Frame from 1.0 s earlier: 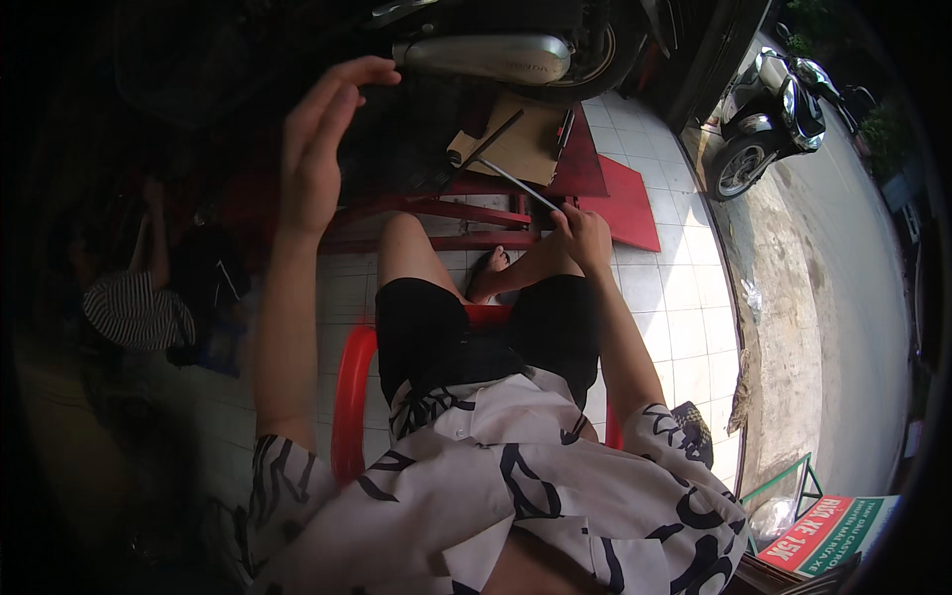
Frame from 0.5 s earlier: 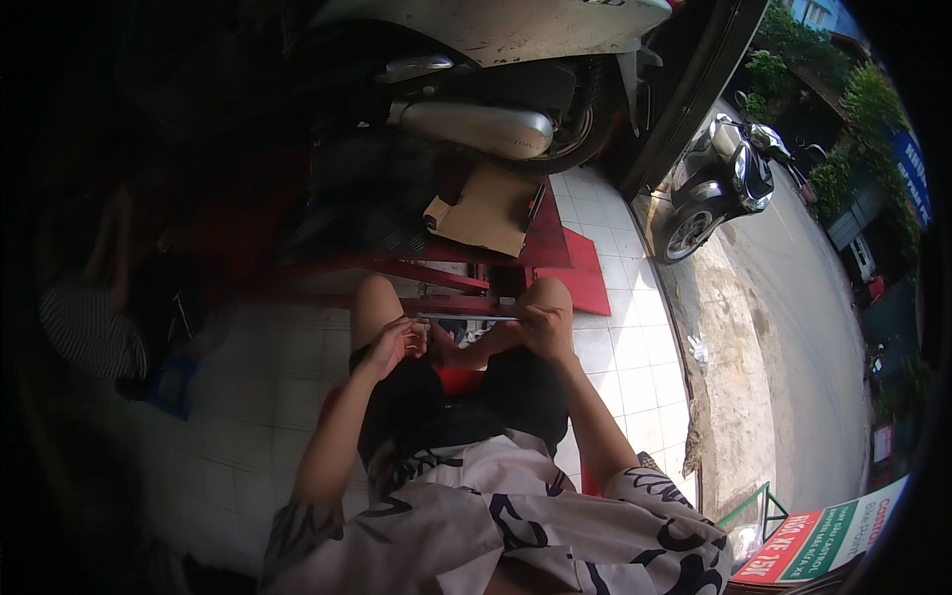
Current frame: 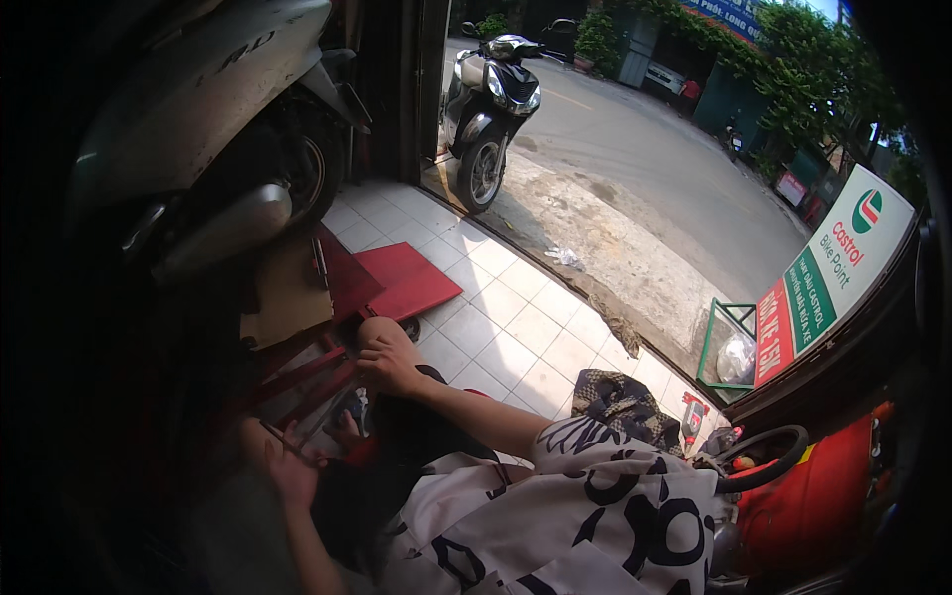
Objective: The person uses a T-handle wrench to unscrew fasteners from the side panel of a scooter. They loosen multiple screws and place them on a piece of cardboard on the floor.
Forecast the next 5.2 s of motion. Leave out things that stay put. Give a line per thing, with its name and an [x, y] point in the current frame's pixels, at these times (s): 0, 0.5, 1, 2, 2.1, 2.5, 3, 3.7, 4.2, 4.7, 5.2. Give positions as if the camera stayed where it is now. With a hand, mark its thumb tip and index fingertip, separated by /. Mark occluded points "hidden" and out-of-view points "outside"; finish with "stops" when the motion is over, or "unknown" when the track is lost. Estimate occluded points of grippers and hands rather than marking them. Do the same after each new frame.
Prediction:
metal T-handle wrench: [318, 403] [325, 399] [338, 408] [345, 415] [350, 420] [343, 417] [336, 413] [345, 419] [341, 410] stops
left hand: [268, 436]/[296, 421] [302, 446]/[324, 459] [312, 433]/[329, 450] [340, 438]/[348, 445] [331, 436]/[342, 447] [319, 438]/[323, 441] [312, 433]/[316, 436] [322, 432]/[332, 444] [315, 428]/[326, 439] stops
right hand: [364, 380]/[363, 369] [362, 362]/[359, 346] [359, 380]/[352, 370] [360, 399]/[378, 407] [360, 394]/[377, 402] [357, 391]/[373, 402] [353, 385]/[366, 400] [357, 385]/[371, 396] stops

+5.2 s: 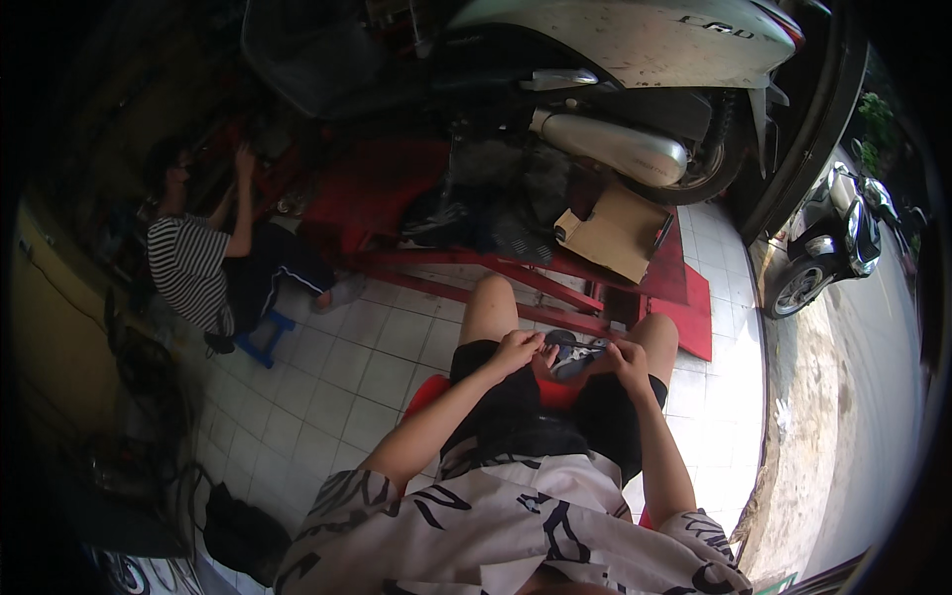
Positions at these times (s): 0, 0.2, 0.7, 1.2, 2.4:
metal T-handle wrench: [574, 345] [575, 346] [573, 343] [548, 333] [567, 351]
left hand: [543, 333]/[540, 349] [542, 332]/[538, 349] [536, 332]/[534, 348] [523, 327]/[522, 343] [536, 329]/[533, 350]
right hand: [609, 342]/[612, 358] [608, 341]/[609, 358] [606, 343]/[610, 340] [565, 468]/[545, 497] [596, 354]/[596, 374]

